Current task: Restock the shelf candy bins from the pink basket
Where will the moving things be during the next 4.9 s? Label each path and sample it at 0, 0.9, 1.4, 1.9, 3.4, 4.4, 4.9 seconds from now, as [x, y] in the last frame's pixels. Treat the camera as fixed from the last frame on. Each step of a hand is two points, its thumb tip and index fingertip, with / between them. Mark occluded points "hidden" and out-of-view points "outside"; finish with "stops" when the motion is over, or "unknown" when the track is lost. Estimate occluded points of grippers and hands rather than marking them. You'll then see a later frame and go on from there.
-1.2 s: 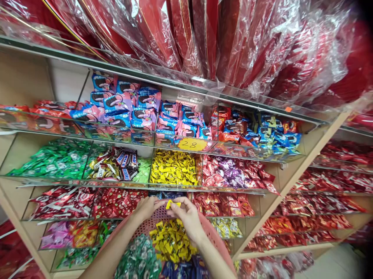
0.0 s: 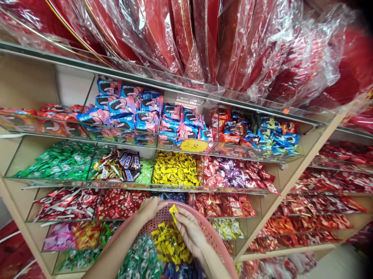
pink plastic basket: [168, 250] [171, 255] [171, 257] [169, 254] [170, 258] [170, 250] [170, 250]
small yellow wrapped candy: [174, 212] [172, 224] [174, 212] hidden hidden hidden hidden
left hand: [168, 202]/[160, 206] [168, 203]/[161, 205] [168, 203]/[161, 204] [167, 203]/[160, 206] [169, 202]/[161, 206] [177, 203]/[174, 206] [171, 164]/[172, 166]
right hand: [177, 216]/[177, 208] [172, 224]/[173, 212] [175, 215]/[176, 206] [171, 228]/[162, 221] [188, 203]/[189, 210] stops

